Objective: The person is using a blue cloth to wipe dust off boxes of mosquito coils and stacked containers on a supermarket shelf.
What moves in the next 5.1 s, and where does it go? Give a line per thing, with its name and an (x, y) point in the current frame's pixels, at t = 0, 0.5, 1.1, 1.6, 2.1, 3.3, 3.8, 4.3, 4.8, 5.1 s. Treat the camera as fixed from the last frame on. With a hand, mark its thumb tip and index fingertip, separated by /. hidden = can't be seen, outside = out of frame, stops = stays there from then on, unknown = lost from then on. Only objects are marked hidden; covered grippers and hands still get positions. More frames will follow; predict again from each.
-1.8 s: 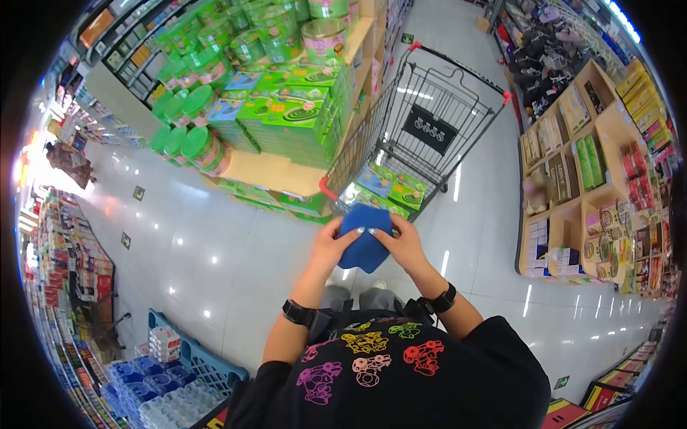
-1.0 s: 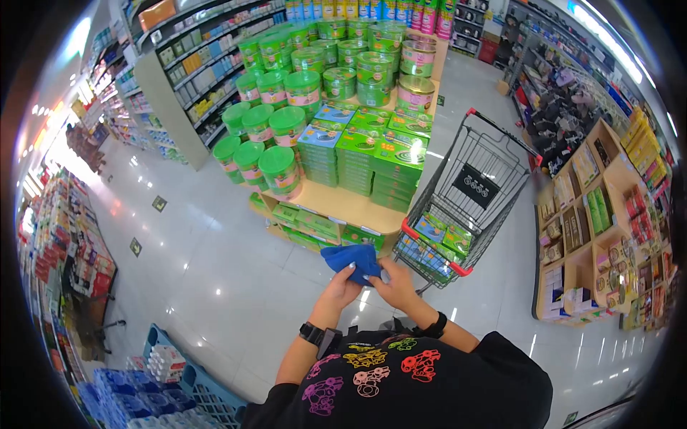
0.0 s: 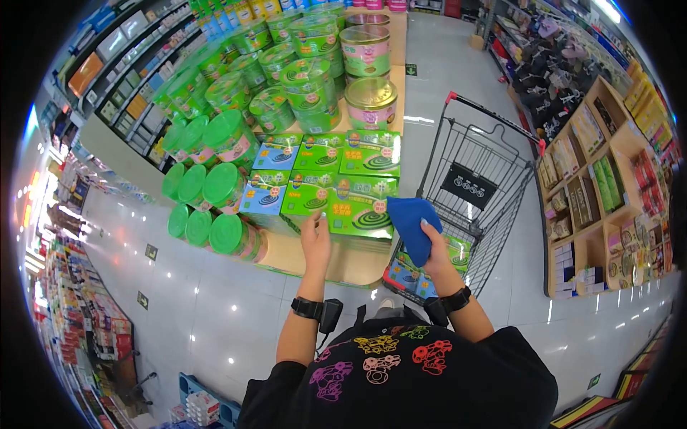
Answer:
blue cloth: (413, 225) (389, 223) (336, 259) (300, 293) (403, 308) (528, 399) (568, 373) (571, 289) (480, 267) (460, 260)
green mosquito coil box: (363, 206) (362, 206) (320, 233) (321, 254) (361, 295) (537, 352) (542, 366) (544, 278) (456, 252) (439, 260)
left hand: (323, 220)/(320, 214) (343, 221)/(333, 207) (295, 246)/(301, 223) (294, 287)/(287, 252) (323, 305)/(328, 281) (525, 351)/(532, 356) (524, 354)/(527, 355) (532, 273)/(537, 280) (440, 254)/(435, 255) (425, 260)/(424, 269)
right hand: (422, 223)/(413, 218) (396, 222)/(389, 214) (338, 276)/(352, 257) (307, 308)/(305, 294) (397, 317)/(415, 307) (509, 409)/(528, 406) (563, 380)/(561, 366) (572, 297)/(564, 286) (473, 244)/(464, 249) (445, 242)/(440, 251)

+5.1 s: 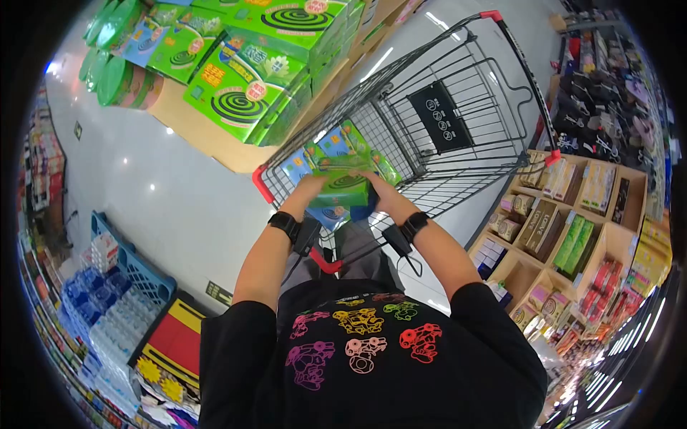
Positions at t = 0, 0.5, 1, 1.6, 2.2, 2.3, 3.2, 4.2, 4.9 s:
blue cloth: (365, 204) (354, 186) (340, 192) (352, 214) (355, 212) (354, 204) (369, 184) (321, 261) (197, 309)
green mosquito coil box: (341, 186) (319, 173) (315, 170) (315, 170) (324, 173) (326, 174) (350, 155) stops
left hand: (327, 174)/(323, 181) (300, 183)/(296, 192) (291, 193)/(302, 189) (337, 203)/(318, 204) (338, 212)/(318, 200) (337, 208)/(320, 197) (359, 184)/(356, 181) (302, 257)/(301, 234) (176, 299)/(185, 281)
right hand: (358, 171)/(349, 175) (342, 157)/(350, 163) (339, 175)/(337, 185) (343, 199)/(351, 192) (351, 196)/(363, 181) (347, 188)/(355, 181) (368, 175)/(359, 174) (321, 252)/(314, 239) (184, 319)/(183, 300)

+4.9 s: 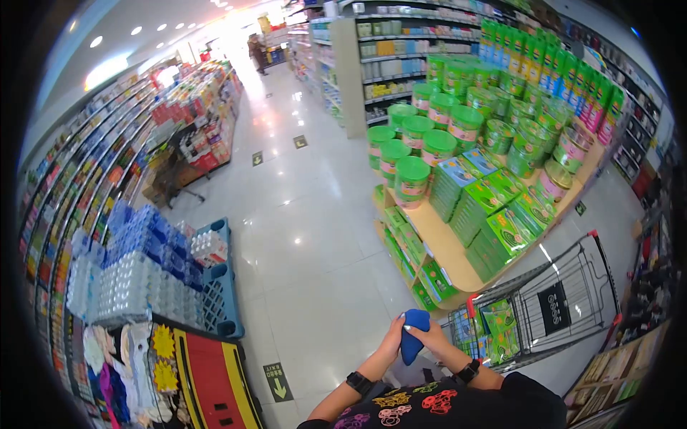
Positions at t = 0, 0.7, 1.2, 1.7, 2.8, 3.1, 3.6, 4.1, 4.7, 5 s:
blue cloth: (413, 334) (545, 241) (543, 221) (555, 210) (552, 177) (559, 218) (525, 371) outside outside outside
green mosquito coil box: (535, 208) (535, 208) (536, 205) (552, 182) (541, 194) (539, 226) (528, 320) (478, 423) (540, 425) (550, 403)
left hand: (400, 317)/(406, 315) (504, 207)/(504, 200) (524, 200)/(522, 198) (532, 179)/(533, 165) (515, 191)/(528, 172) (515, 220)/(532, 200) (503, 302)/(532, 289) (480, 395)/(489, 406) (541, 402)/(537, 417) (552, 384)/(558, 389)
right hand: (408, 329)/(411, 320) (545, 237)/(548, 234) (545, 217)/(546, 216) (553, 207)/(562, 204) (549, 190)/(558, 166) (550, 232)/(562, 206) (528, 370)/(542, 368) outside outside (562, 416)/(563, 414)

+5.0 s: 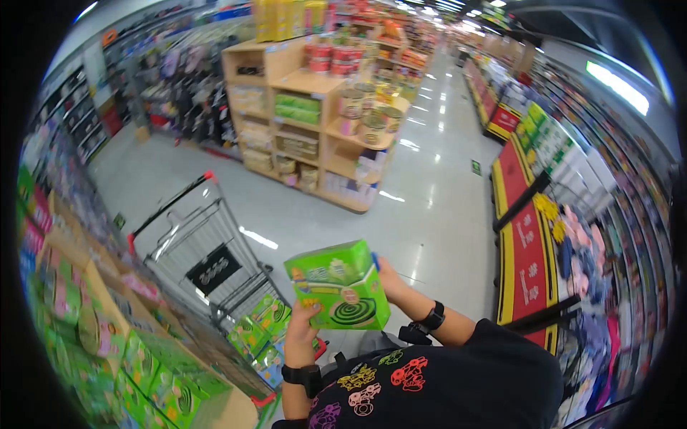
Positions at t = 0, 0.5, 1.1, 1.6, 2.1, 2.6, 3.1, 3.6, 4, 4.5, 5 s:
blue cloth: (376, 262) (279, 270) (273, 322) (282, 313) (259, 319) (271, 384) (280, 419) (288, 427) outside outside (222, 402)
green mosquito coil box: (338, 286) (256, 297) (273, 346) (287, 342) (271, 348) hidden hidden hidden hidden hidden hidden
left hand: (317, 305)/(315, 281) (250, 313)/(244, 306) (267, 358)/(279, 367) (293, 340)/(300, 348) (265, 341)/(262, 350) unknown
right hand: (356, 271)/(350, 263) (256, 262)/(263, 269) (254, 332)/(262, 336) (276, 328)/(276, 321) (250, 324)/(246, 316) (260, 387)/(253, 377) (276, 422)/(262, 414) outside/(270, 426) outside outside (203, 402)/(186, 376)

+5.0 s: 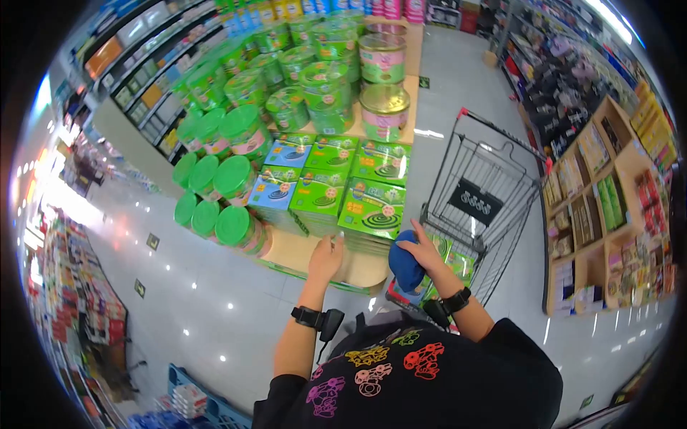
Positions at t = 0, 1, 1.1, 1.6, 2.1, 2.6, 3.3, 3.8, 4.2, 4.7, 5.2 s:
blue cloth: (406, 261) (384, 271) (384, 272) (386, 293) (299, 317) (295, 340) (297, 354) (315, 339) (352, 344) (337, 351) (334, 362)
green mosquito coil box: (372, 208) (381, 223) (381, 224) (368, 224) (346, 257) (327, 288) (319, 297) (309, 296) (322, 292) (325, 277) (316, 263)
left hand: (339, 237)/(332, 234) (351, 242)/(356, 252) (354, 240)/(361, 252) (336, 238)/(343, 220) (313, 292)/(307, 261) (287, 301)/(276, 282) (280, 303)/(269, 286) (273, 302)/(265, 287) (281, 311)/(279, 280) (278, 304)/(286, 266) (265, 274)/(294, 259)
right hand: (401, 244)/(414, 219) (398, 247)/(409, 241) (398, 249)/(408, 242) (398, 276)/(433, 258) (292, 310)/(304, 318) (299, 363)/(279, 347) (297, 368)/(281, 352) (312, 353)/(302, 336) (362, 354)/(362, 336) (345, 355)/(344, 335) (340, 371)/(343, 352)

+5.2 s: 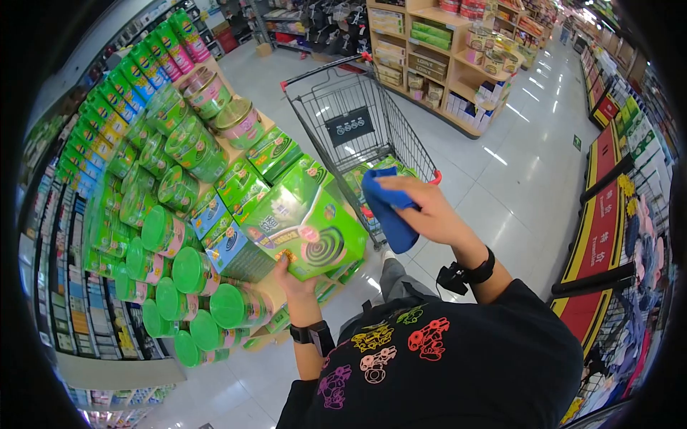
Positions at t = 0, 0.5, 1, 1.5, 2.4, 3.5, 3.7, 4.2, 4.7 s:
blue cloth: (389, 207) (372, 216) hidden hidden (364, 231) (391, 189) (387, 191) (384, 208) (387, 193)
green mosquito coil box: (304, 222) (342, 241) (352, 213) (357, 222) (379, 185) (388, 168) (385, 171) (397, 178) (398, 172)
left hand: (283, 259)/(288, 232) (309, 256)/(326, 231) (303, 240)/(325, 219) (314, 232)/(318, 213) (347, 223)/(353, 205) (377, 176)/(380, 176) (372, 186)/(381, 184) (370, 209)/(379, 206) (374, 187)/(382, 187)
right hand: (401, 209)/(382, 188) (366, 231)/(349, 211) (377, 206)/(370, 190) (383, 208)/(372, 209) (405, 191)/(384, 190) (393, 156)/(396, 163) (382, 170)/(386, 178) (381, 189)/(390, 190) (386, 185)/(394, 184)

